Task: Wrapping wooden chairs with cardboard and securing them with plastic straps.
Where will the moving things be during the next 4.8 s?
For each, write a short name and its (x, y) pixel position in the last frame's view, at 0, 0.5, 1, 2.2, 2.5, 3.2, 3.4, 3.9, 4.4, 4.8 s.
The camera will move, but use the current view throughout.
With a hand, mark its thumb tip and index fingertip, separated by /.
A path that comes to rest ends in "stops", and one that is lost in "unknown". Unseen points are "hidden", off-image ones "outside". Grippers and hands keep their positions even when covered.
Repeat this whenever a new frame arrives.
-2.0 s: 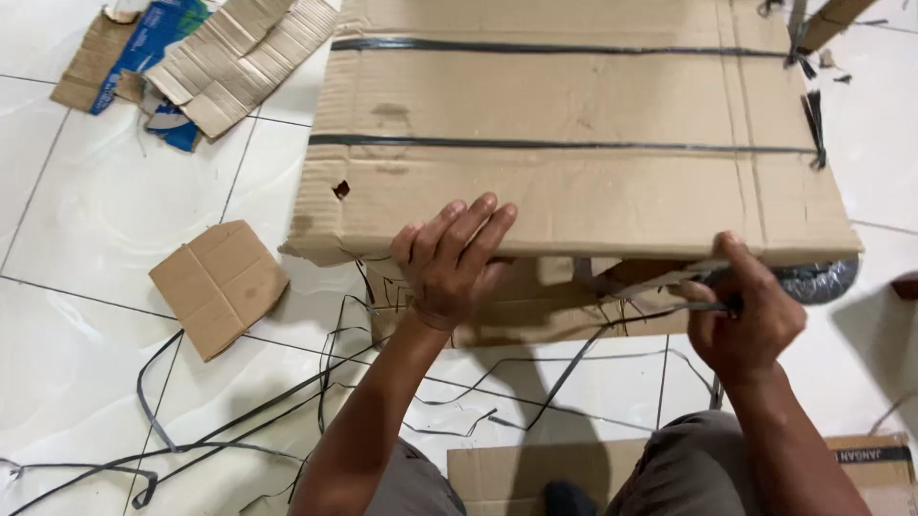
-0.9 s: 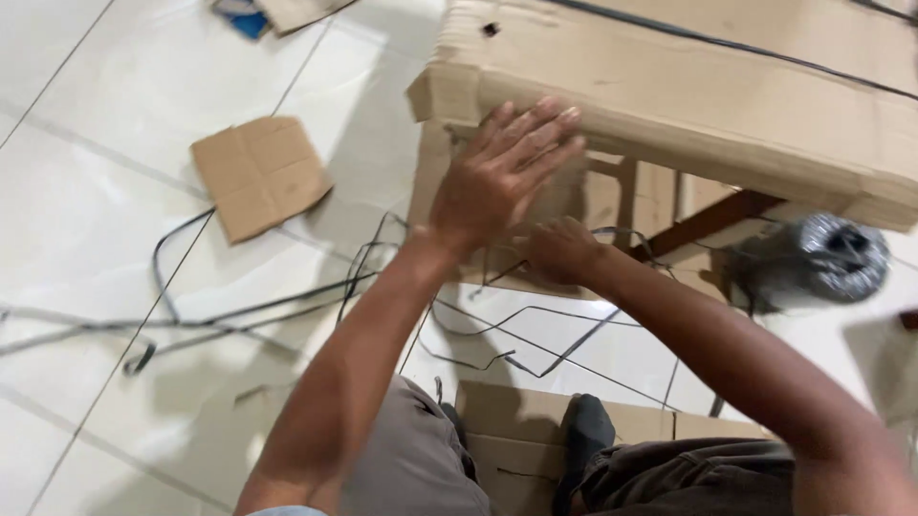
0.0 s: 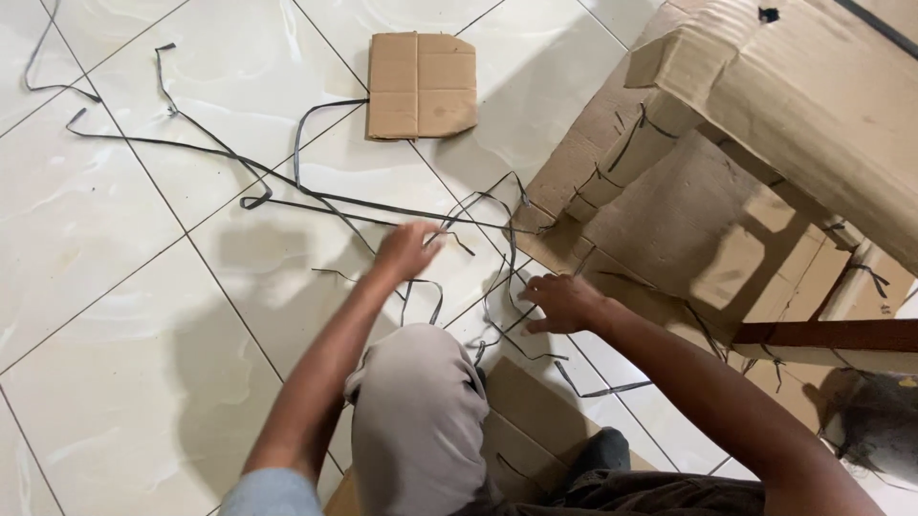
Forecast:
metal scissors: hidden hidden hidden (514, 289) (518, 295) (604, 273) (673, 256) hidden hidden hidden
left hand: (436, 246)/(438, 236) (442, 323)/(446, 312) (439, 275)/(451, 286) (392, 276)/(382, 279) (366, 248)/(366, 256) (536, 248)/(546, 245) (542, 214)/(549, 208) unknown
right hand: (528, 329)/(524, 300) (537, 279)/(535, 264) (472, 319)/(461, 316) (515, 303)/(509, 282) (516, 304)/(513, 290) (560, 302)/(545, 303) (748, 419)/(711, 427) unknown

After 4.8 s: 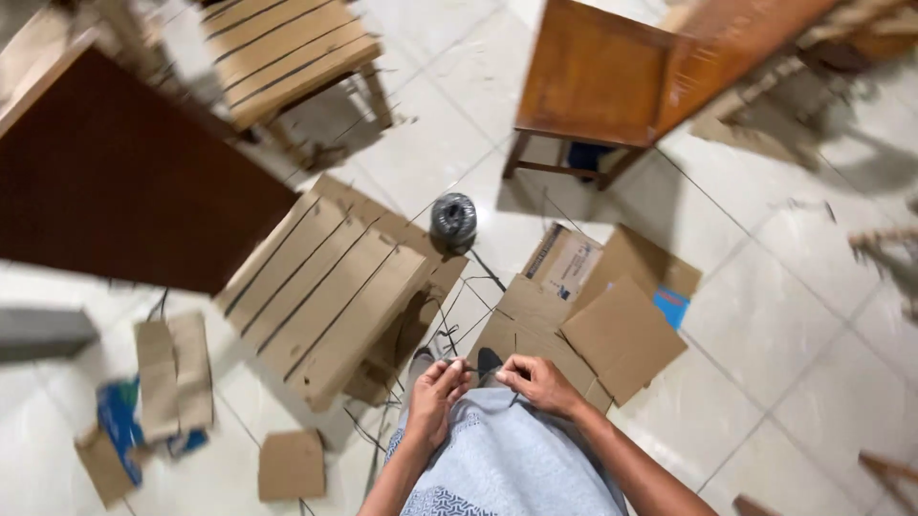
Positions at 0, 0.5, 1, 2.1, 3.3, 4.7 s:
metal scissors: (452, 351) (411, 303) (420, 271) (493, 330) (470, 257) (507, 320)
cut length of black plastic strap: (483, 371) (453, 358) (460, 377) (512, 392) (501, 368) (501, 373)
left hand: (456, 367)/(462, 363) (410, 311)/(417, 314) (429, 277)/(436, 279) (505, 357)/(508, 365) (467, 259)/(479, 264) (495, 333)/(496, 348)
right hand: (500, 376)/(504, 387) (479, 396)/(474, 404) (488, 478)/(480, 484) (508, 413)/(507, 406) (531, 458)/(519, 465) (501, 400)/(500, 397)

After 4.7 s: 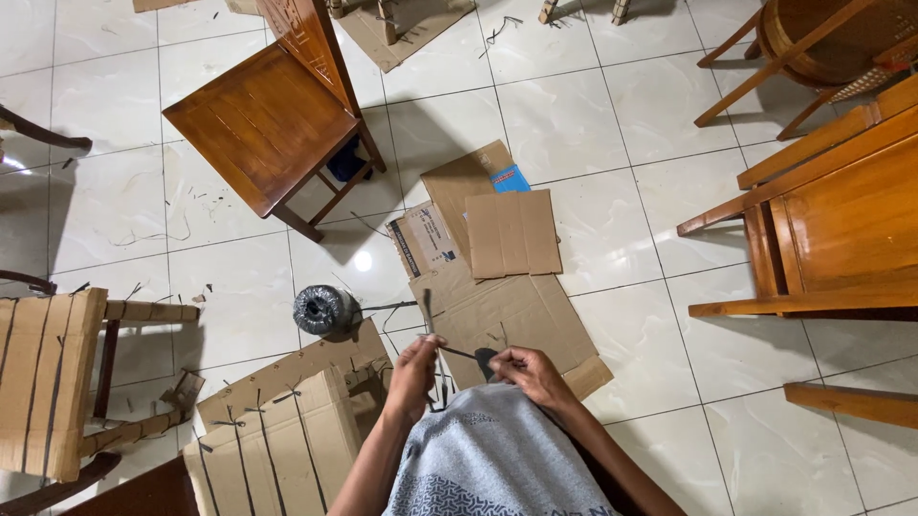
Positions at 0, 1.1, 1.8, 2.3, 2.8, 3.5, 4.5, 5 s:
metal scissors: (427, 318) (362, 337) (386, 363) (394, 404) (415, 491) (514, 449) (583, 373) (609, 418)
cut length of black plastic strap: (465, 354) (458, 351) (474, 340) (456, 374) (455, 410) (533, 396) (567, 309) (502, 293)
left hand: (431, 336)/(445, 343) (361, 351)/(373, 354) (395, 377)/(406, 375) (408, 412)/(420, 411) (429, 484)/(436, 478) (527, 416)/(525, 413) (574, 347)/(566, 348) (600, 393)/(596, 395)
right hand: (492, 365)/(490, 363) (546, 349)/(549, 354) (560, 298)/(565, 299) (495, 300)/(500, 300) (468, 327)/(461, 322) (505, 392)/(501, 398) (567, 305)/(571, 294) (525, 257)/(528, 251)

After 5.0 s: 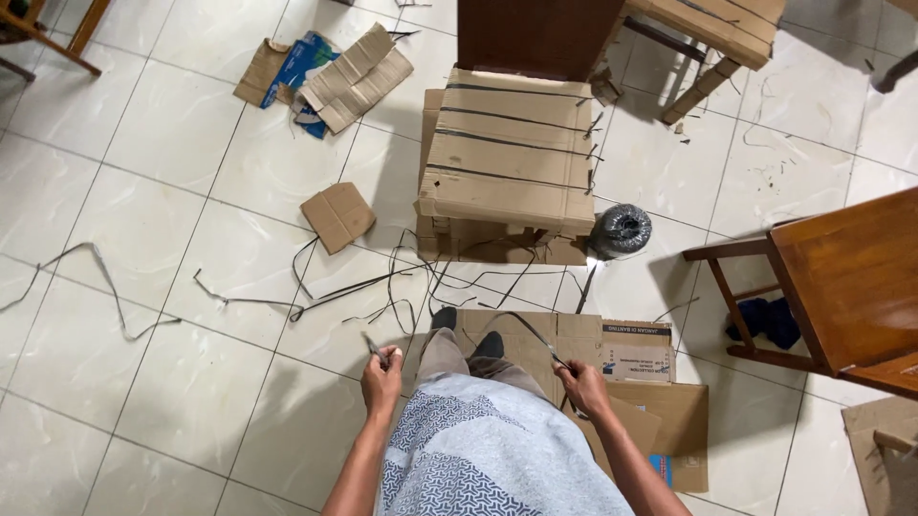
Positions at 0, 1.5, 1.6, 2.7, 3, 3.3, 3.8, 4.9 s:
cut length of black plastic strap: (528, 327) (488, 358) (481, 358) (425, 406) (444, 448) (461, 465) (495, 485) (522, 448)
left hand: (398, 354)/(397, 351) (464, 187)/(462, 186) (468, 193)/(467, 192) (465, 244)/(463, 241) (460, 285)/(459, 282) (480, 298)/(476, 296) (449, 316)/(446, 312) (545, 307)/(541, 303)
right hand: (551, 368)/(555, 376) (450, 372)/(444, 376) (437, 372)/(430, 374) (408, 411)/(405, 407) (443, 442)/(436, 445) (459, 460)/(450, 459) (494, 478)/(489, 482) (509, 427)/(498, 429)

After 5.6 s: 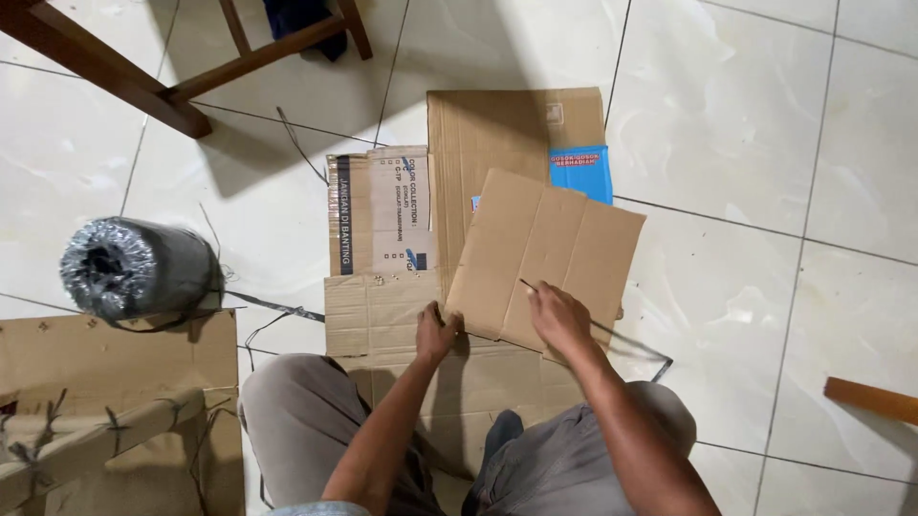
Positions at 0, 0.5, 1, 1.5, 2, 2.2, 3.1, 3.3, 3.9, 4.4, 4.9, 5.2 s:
cut length of black plastic strap: (631, 344) (616, 345) (603, 357) (599, 358) (597, 366) (595, 364) (596, 366) (599, 356) (594, 338) hidden hidden hidden
large folded cardboard with blue Le Minerale print: (505, 151) (495, 155) (449, 215) (427, 221) (435, 221) (400, 232) (470, 222) (515, 216) (539, 173) (545, 266) outside hidden
plain square cardboard sheet: (545, 265) (554, 272) (561, 305) (549, 344) stops
left hand: (455, 313)/(435, 304) (460, 304)/(464, 314) (418, 352)/(423, 359) (398, 368)/(390, 355) (466, 396)/(435, 356) (414, 369)/(399, 347) (500, 381)/(471, 327) (511, 380)/(507, 314) (505, 367)/(483, 323) (437, 478)/(458, 416) outside unknown
right hand: (534, 293)/(537, 300) (514, 307)/(519, 299) (495, 299)/(503, 278) (470, 316)/(481, 301) (462, 326)/(451, 318) (449, 348)/(446, 319) (468, 357)/(462, 310) (478, 350)/(473, 318) (500, 313)/(502, 305) (518, 393)/(511, 391) outside unknown

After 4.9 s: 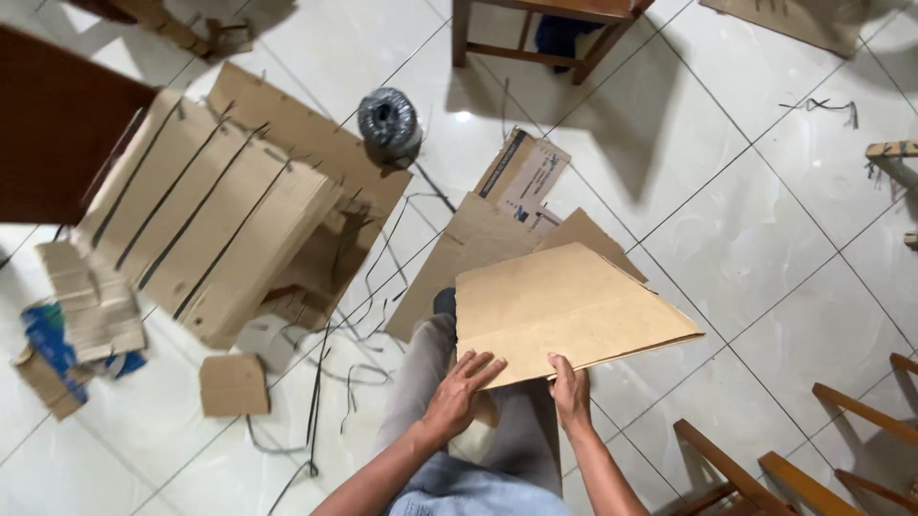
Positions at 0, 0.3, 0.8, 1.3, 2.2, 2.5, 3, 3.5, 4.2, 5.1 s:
cut length of black plastic strap: hidden hidden (531, 463) (611, 487) hidden hidden hidden hidden hidden (60, 275)
large folded cardboard with blue Le Minerale print: (562, 312) (520, 352) (456, 408) (509, 479) outside outside outside (282, 470) (62, 460) outside
left hand: (477, 386)/(503, 363) (447, 432)/(477, 411) (435, 494)/(447, 484) outside outside outside outside outside (85, 489)/(80, 474) outside
right hand: (558, 359)/(544, 368) (545, 383)/(541, 424) (529, 401)/(531, 427) (587, 462)/(595, 463) outside outside (426, 507)/(438, 494) (323, 449)/(333, 438) (122, 411)/(131, 407) outside/(10, 129)

